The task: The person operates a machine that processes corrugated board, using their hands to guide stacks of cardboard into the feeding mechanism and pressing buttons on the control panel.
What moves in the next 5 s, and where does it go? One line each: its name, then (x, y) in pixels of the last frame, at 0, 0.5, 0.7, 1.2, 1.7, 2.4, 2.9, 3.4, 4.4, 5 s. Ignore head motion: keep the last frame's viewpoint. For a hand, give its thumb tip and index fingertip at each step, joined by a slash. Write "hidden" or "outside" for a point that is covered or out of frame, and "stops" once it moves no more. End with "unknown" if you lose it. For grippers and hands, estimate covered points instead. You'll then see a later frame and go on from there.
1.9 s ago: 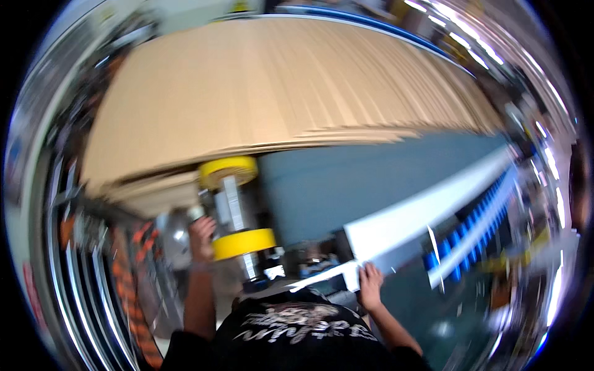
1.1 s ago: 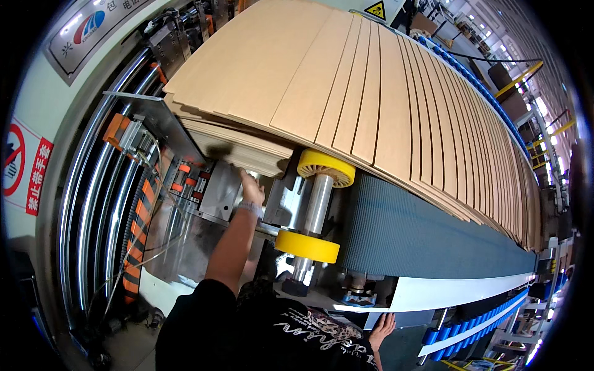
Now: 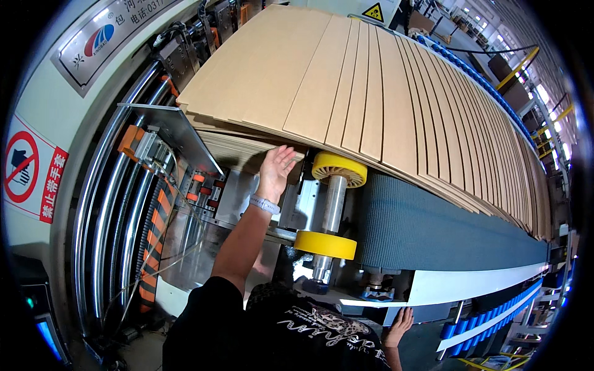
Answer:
stack of corrugated cardboard sheets: (320, 88) (337, 81) (338, 83) (335, 90) (343, 91) (310, 87) (319, 74) (326, 76) (336, 82) (331, 80)
left hand: (277, 148)/(286, 147) (280, 122)/(279, 124) (272, 132)/(271, 138) (253, 140)/(262, 136) (304, 148)/(284, 128) (309, 147)/(298, 129) (303, 138)/(292, 121) (277, 124)/(258, 112) (255, 145)/(257, 148) (271, 148)/(254, 159)
right hand: (390, 322)/(404, 309) (392, 322)/(402, 310) (391, 322)/(401, 309) (393, 324)/(402, 311) (392, 324)/(402, 311) (398, 318)/(407, 306) (402, 320)/(406, 310) (403, 319)/(409, 308) (397, 319)/(406, 310) (407, 315)/(412, 307)

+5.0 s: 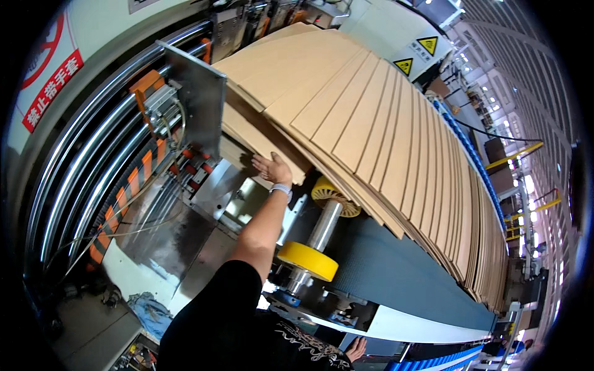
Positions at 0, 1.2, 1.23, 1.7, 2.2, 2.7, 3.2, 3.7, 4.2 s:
stack of corrugated cardboard sheets: (348, 111) (352, 122) (357, 123) (357, 112) (362, 118) (371, 131) (355, 107) (373, 119) (366, 124)
left hand: (274, 152)/(253, 157) (275, 150)/(277, 152) (271, 148)/(273, 150) (279, 111)/(283, 109) (277, 109)/(281, 108) (288, 133)/(279, 123) (298, 127)/(282, 133) (283, 140)/(280, 144) (279, 146)/(279, 155)
right hand: (353, 344)/(359, 338) (338, 353)/(355, 344) (338, 351)/(355, 342) (345, 346)/(353, 336) (343, 349)/(353, 339) (387, 278)/(386, 270) (376, 201)/(371, 199) (383, 297)/(383, 291) (329, 349)/(357, 337)

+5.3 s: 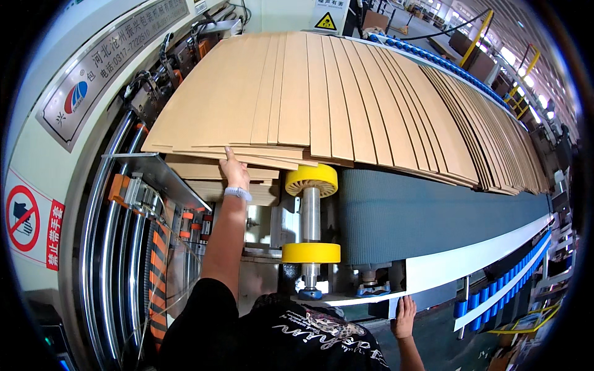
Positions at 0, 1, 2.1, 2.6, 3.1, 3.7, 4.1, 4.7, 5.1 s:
stack of corrugated cardboard sheets: (288, 93) (294, 112) (298, 107) (289, 106) (275, 110) (285, 119) (287, 113) (272, 114) (276, 112)
left hand: (227, 145)/(231, 152) (247, 190)/(250, 188) (254, 208)/(259, 208) (242, 194)/(248, 194) (255, 173)/(259, 174) (253, 175)/(255, 175) (256, 178)/(262, 183) (242, 180)/(250, 183) (259, 173)/(264, 182)

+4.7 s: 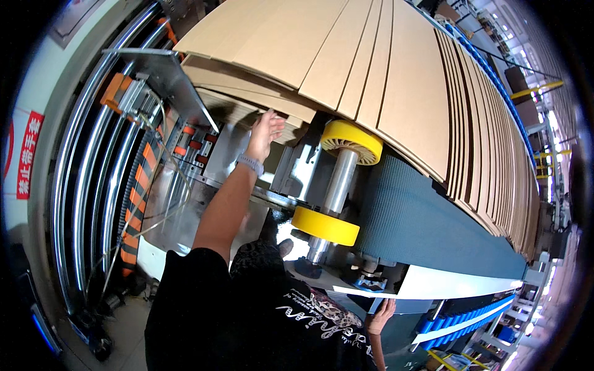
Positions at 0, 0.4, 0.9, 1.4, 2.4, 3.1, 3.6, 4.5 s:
stack of corrugated cardboard sheets: (343, 51) (344, 51) (351, 83) stops
left hand: (270, 111)/(278, 116) (290, 108)/(292, 120) (280, 140)/(284, 141) (268, 211)/(272, 210) (268, 243)/(270, 241) (273, 253)/(274, 251) (286, 259)/(287, 257) (282, 301)/(282, 299)
right hand: (376, 310)/(387, 298) (377, 308)/(391, 296) (376, 307)/(392, 295) (378, 312)/(400, 300) (379, 311)/(396, 301) (385, 310)/(401, 299) (396, 308)/(418, 300) (389, 301)/(396, 295)

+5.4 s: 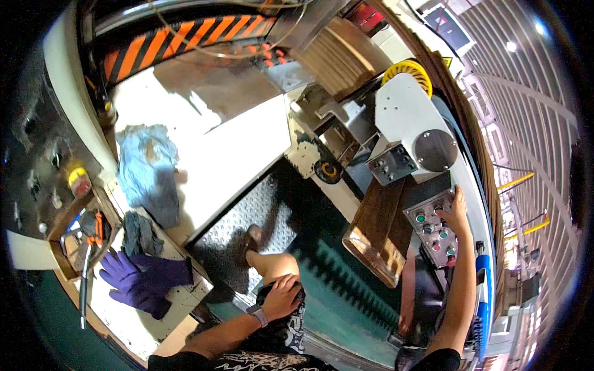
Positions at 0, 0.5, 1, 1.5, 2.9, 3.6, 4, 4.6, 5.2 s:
stack of corrugated cardboard sheets: (445, 83) (445, 83) (445, 83) (433, 28) (431, 12) (431, 12) (422, 12) (434, 11) (424, 15)
left hand: (298, 300)/(300, 285) (300, 227)/(301, 222) (375, 52)/(373, 52) (406, 21)/(378, 25) (408, 54)/(407, 61) (326, 67)/(324, 80) (327, 54)/(327, 66) (341, 49)/(333, 61) (327, 52)/(326, 63)
right hand: (440, 213)/(458, 184) (439, 214)/(458, 184) (437, 228)/(455, 201) (439, 226)/(441, 219) (422, 249)/(436, 233) (434, 249)/(444, 231) (442, 254)/(441, 252) (436, 247)/(447, 226) (439, 253)/(449, 231)

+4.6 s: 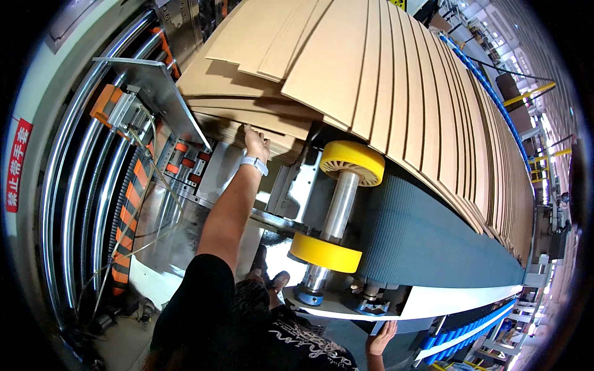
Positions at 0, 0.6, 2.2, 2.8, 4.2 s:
stack of corrugated cardboard sheets: (339, 65) (320, 63) (388, 37) (423, 66) (441, 98)
left hand: (247, 123)/(252, 129) (239, 124)/(250, 122) (253, 50)/(267, 50) (269, 75)/(270, 93) (244, 108)/(255, 98)

